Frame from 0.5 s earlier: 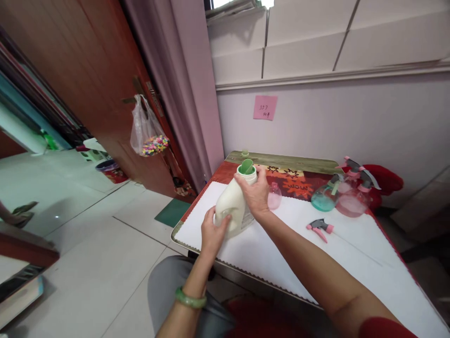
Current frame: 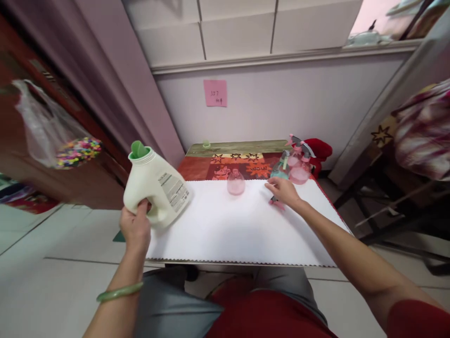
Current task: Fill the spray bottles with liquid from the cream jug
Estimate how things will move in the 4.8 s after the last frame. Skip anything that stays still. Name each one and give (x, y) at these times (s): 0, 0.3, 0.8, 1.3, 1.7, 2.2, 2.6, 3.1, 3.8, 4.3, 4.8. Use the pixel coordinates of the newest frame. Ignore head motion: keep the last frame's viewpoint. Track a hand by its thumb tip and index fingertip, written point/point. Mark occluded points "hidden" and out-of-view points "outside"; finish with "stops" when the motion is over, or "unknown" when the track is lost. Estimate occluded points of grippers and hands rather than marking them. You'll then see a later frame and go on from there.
cream detergent jug: (177, 198) (168, 197) (156, 195) stops
pink translucent spray bottle: (236, 182) (236, 182) (236, 182) (236, 182) (236, 182) (236, 182) (236, 182) (233, 184) (229, 210) (236, 214) (234, 215)
grey and pink spray head with tube: (274, 199) (279, 199) (281, 137) (242, 151) (236, 168) (237, 169) (235, 168) (237, 164) (247, 171) (254, 169) (258, 172)
right hand: (266, 186)/(265, 185) (287, 201)/(286, 200) (268, 140)/(267, 141) (236, 158)/(235, 156) (231, 171)/(232, 170) (232, 169)/(233, 172) (232, 170)/(233, 170) (233, 165)/(231, 167) (234, 173)/(230, 177) (247, 162)/(240, 178) (250, 165)/(241, 179)

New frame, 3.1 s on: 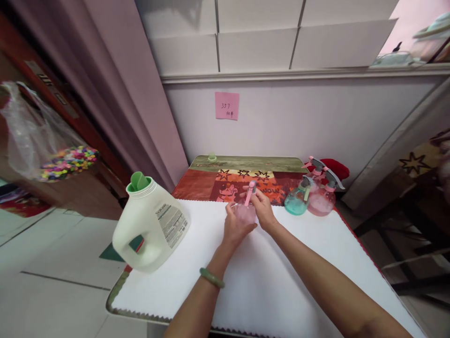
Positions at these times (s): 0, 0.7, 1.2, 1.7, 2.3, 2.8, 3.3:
pink translucent spray bottle: (245, 212) (243, 263) (255, 275) (252, 277) (251, 280) (249, 289) (251, 296)
grey and pink spray head with tube: (251, 190) (281, 237) (298, 239) (311, 251) (322, 263) (328, 275) (325, 265)
left hand: (257, 224)/(238, 205) (209, 253)/(245, 247) (236, 281)/(252, 255) (226, 268)/(260, 261) (225, 264)/(260, 265) (238, 298)/(244, 263) outside/(197, 285)
right hand: (248, 193)/(245, 193) (259, 221)/(251, 220) (280, 208)/(265, 225) (286, 215)/(267, 229) (291, 216)/(271, 232) (290, 225)/(267, 236) (289, 220)/(269, 234)

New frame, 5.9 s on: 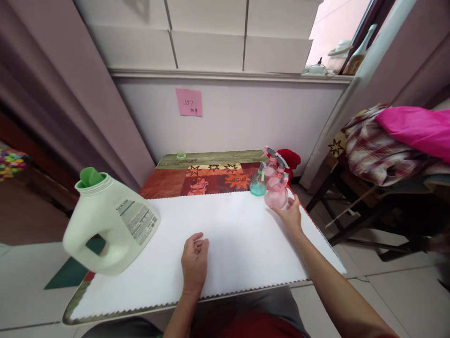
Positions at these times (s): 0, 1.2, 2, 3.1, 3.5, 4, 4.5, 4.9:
cream detergent jug: (111, 225) (111, 226) (171, 188) (192, 189) (190, 197) (195, 191) stops
left hand: (207, 239)/(202, 236) (101, 242)/(87, 244) (164, 197)/(156, 197) (224, 202)/(220, 198) (163, 186)/(165, 198) (192, 191)/(174, 179) (187, 195)/(167, 183) (215, 198)/(217, 197)
right hand: (275, 206)/(293, 196) (248, 222)/(251, 227) (249, 225)/(250, 228) (248, 225)/(249, 226) (205, 220)/(209, 203) (217, 194)/(216, 190) (219, 196)/(223, 183) (221, 194)/(221, 207)

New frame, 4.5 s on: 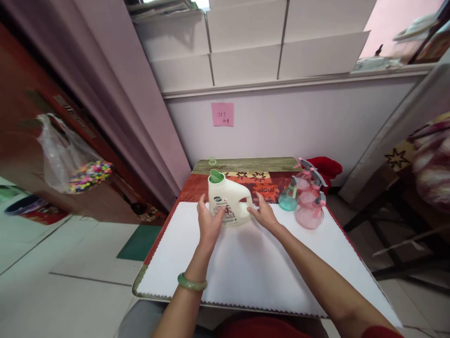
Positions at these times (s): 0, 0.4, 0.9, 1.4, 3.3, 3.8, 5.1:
pink translucent spray bottle: (309, 214) (309, 214) (309, 214) (309, 214) hidden (247, 244) (234, 244)
grey and pink spray head with tube: (320, 200) (320, 200) (320, 200) (320, 200) hidden (278, 214) (216, 205)
left hand: (223, 207)/(206, 194) (250, 218)/(251, 214) (250, 218)/(256, 220) (244, 215)/(236, 190) (263, 258)/(249, 228) (231, 239)/(251, 237) (211, 214)/(223, 216)
right hand: (250, 208)/(253, 194) (254, 212)/(253, 223) (247, 214)/(249, 231) (252, 215)/(255, 188) unknown

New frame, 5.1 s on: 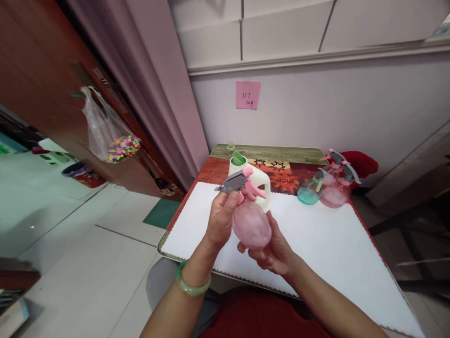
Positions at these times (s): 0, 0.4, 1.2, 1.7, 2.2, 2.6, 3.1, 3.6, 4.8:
pink translucent spray bottle: (251, 223) (253, 223) (294, 210) (288, 163) (273, 157) (261, 153) (260, 146) (251, 137) (239, 136)
grey and pink spray head with tube: (239, 183) (236, 173) (207, 191) (210, 196) stops
left hand: (236, 190)/(246, 195) (233, 178)/(245, 181) (208, 188)/(208, 192) (195, 200)/(198, 201) (196, 202)/(196, 201) (196, 202)/(196, 201) (196, 202)/(196, 201) (195, 202)/(196, 201) (211, 196)/(207, 195)
right hand: (268, 213)/(237, 232) (273, 214)/(247, 215) (312, 206)/(288, 202) (301, 155)/(291, 156) unknown

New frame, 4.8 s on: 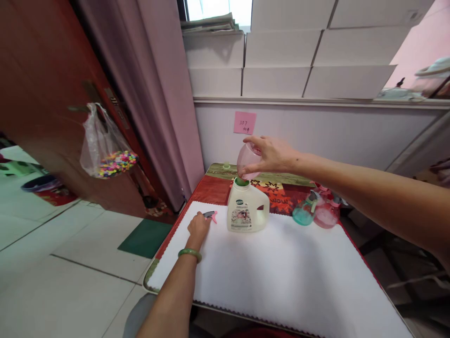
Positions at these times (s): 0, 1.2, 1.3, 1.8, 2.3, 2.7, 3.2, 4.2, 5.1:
pink translucent spray bottle: (249, 160) (286, 236) (288, 236) (266, 233) (268, 242) (271, 242) (272, 242) (263, 241) (263, 246)
grey and pink spray head with tube: (209, 216) (201, 195) (203, 195) (226, 203) (223, 206) (231, 207) (231, 203) (229, 199) (234, 199)
left hand: (210, 217)/(205, 216) (201, 201)/(203, 197) (203, 201)/(205, 199) (228, 208)/(233, 202) (224, 208)/(234, 205) (232, 211)/(242, 207) (232, 212)/(243, 208) (232, 209)/(241, 209) (237, 212)/(245, 211)
right hand: (240, 173)/(244, 142) (291, 242)/(295, 219) (293, 243)/(298, 219) (272, 242)/(275, 221) (260, 260)/(287, 229) (261, 254)/(286, 236) (258, 252)/(286, 235) (269, 258)/(280, 222) (278, 230)/(248, 247)

